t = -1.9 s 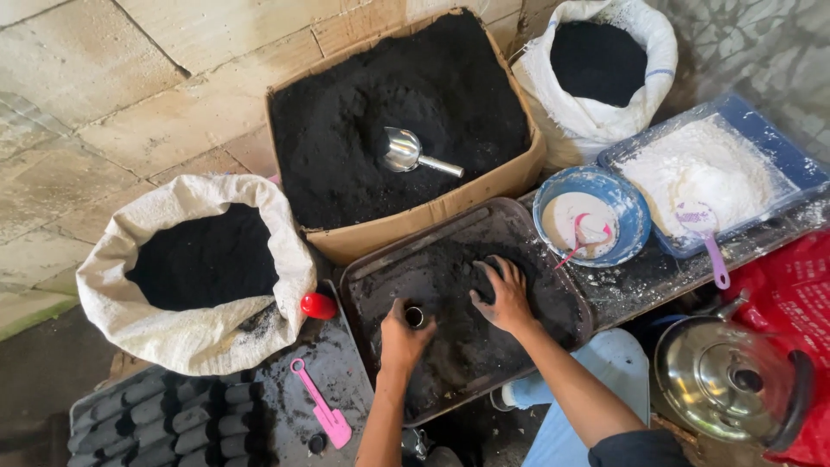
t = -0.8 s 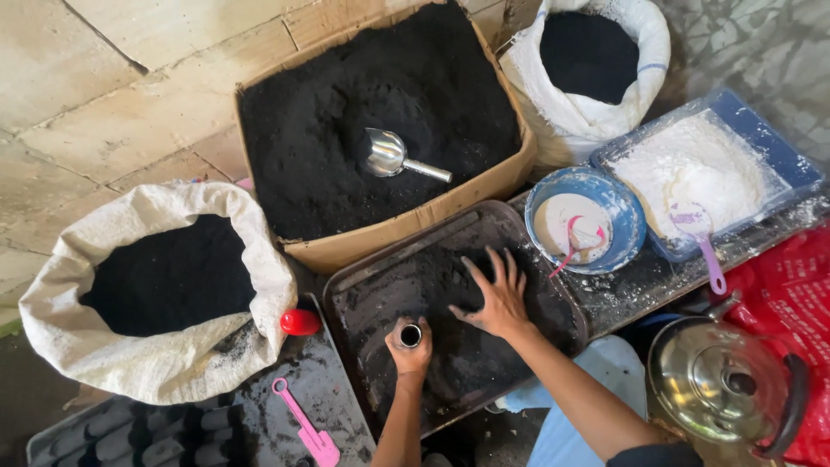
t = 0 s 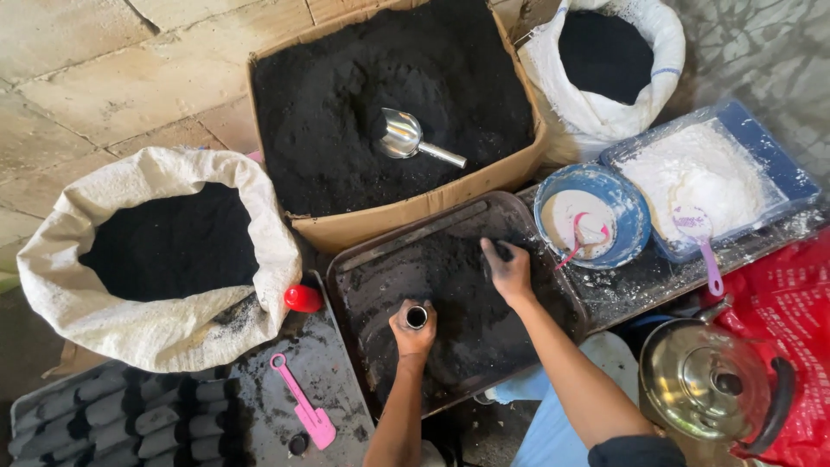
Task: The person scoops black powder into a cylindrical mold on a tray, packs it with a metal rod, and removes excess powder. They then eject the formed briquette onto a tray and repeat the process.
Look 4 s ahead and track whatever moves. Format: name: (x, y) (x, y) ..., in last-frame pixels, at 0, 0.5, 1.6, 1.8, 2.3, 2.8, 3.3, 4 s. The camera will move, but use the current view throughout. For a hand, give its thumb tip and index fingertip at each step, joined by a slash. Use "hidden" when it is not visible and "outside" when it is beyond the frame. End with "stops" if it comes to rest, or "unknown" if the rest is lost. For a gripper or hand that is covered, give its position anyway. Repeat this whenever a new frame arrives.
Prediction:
right hand: (485, 235)/(486, 257) (501, 247)/(493, 271) (481, 266)/(487, 268) (472, 266)/(474, 272) (485, 252)/(485, 279) (495, 248)/(500, 281) (503, 245)/(491, 272) (481, 252)/(475, 269)

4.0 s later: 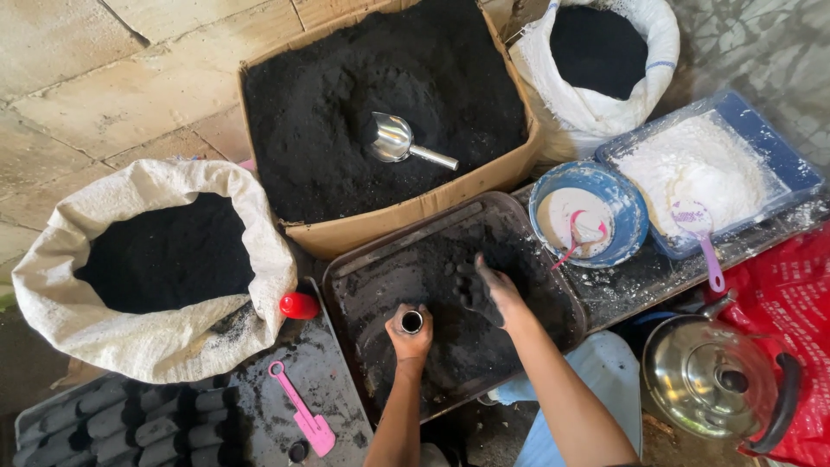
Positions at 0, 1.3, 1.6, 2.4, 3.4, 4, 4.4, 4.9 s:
right hand: (475, 255)/(470, 272) (463, 281)/(483, 265) (422, 316)/(429, 295) (403, 337)/(404, 313) (403, 341)/(405, 312) (413, 326)/(414, 321) (423, 333)/(418, 327) (455, 314)/(455, 271)

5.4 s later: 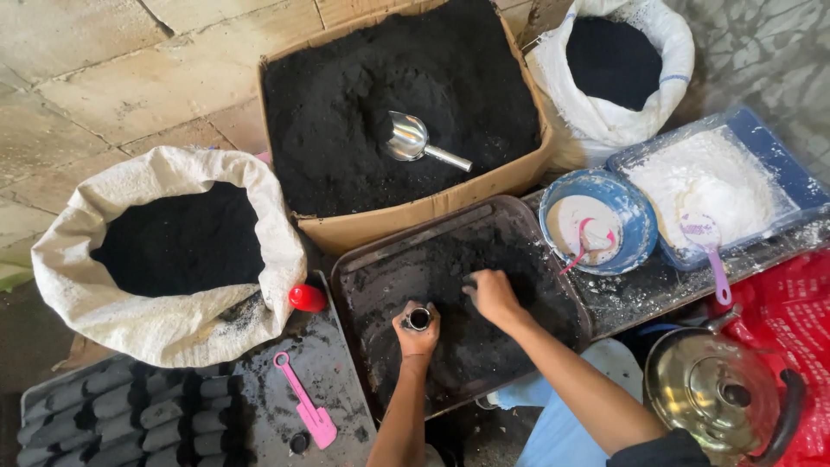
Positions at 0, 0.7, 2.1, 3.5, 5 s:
right hand: (463, 289)/(467, 284) (424, 324)/(425, 317) (450, 297)/(453, 299) (463, 277)/(460, 265) (423, 324)/(422, 319)

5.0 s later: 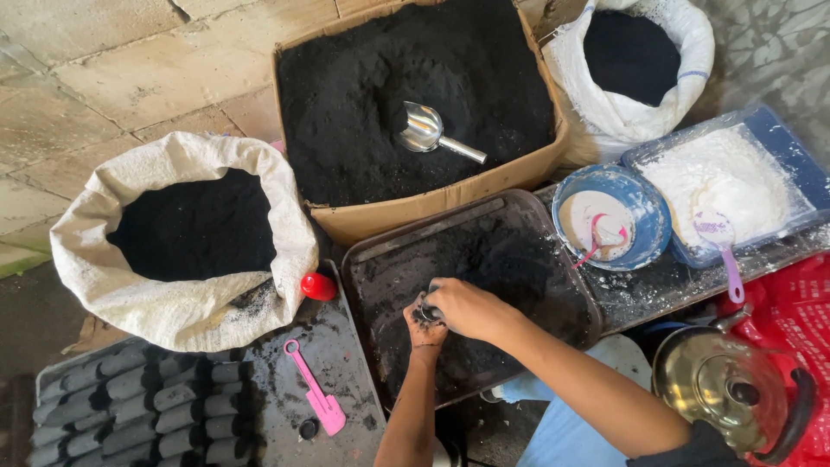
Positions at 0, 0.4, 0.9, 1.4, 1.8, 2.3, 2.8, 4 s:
long dark metal rod: (429, 230) (429, 230) (429, 230) (429, 230) (429, 230) (429, 230) (429, 230) (439, 244)
left hand: (443, 305)/(438, 311) (434, 293)/(425, 309) (426, 292)/(421, 314) (437, 297)/(438, 310) (444, 296)/(436, 312) (440, 300)/(441, 312) stops
right hand: (435, 317)/(434, 312) (425, 310)/(432, 287) (484, 304)/(491, 271) (471, 283)/(473, 279) (441, 304)/(436, 300) (443, 315)/(433, 311) (442, 296)/(449, 281) (495, 240)/(499, 223)

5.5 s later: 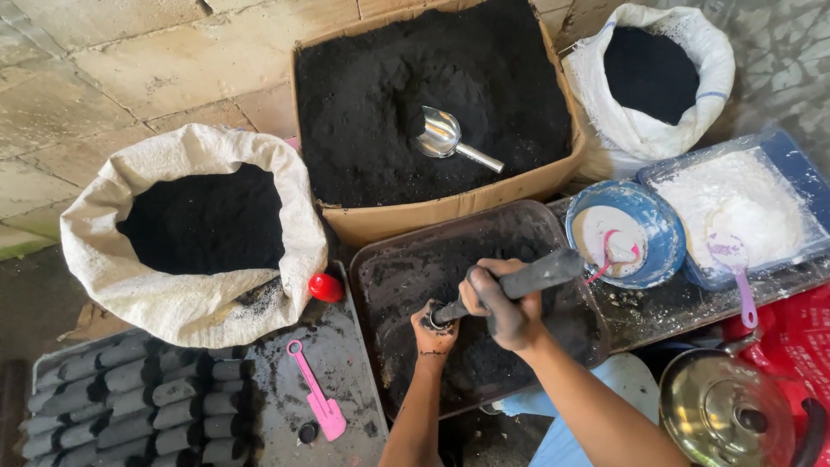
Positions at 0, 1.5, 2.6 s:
long dark metal rod: (508, 287) (465, 306) (477, 292)
right hand: (467, 267)/(484, 314) (429, 284)/(464, 320) (434, 281)/(463, 316)

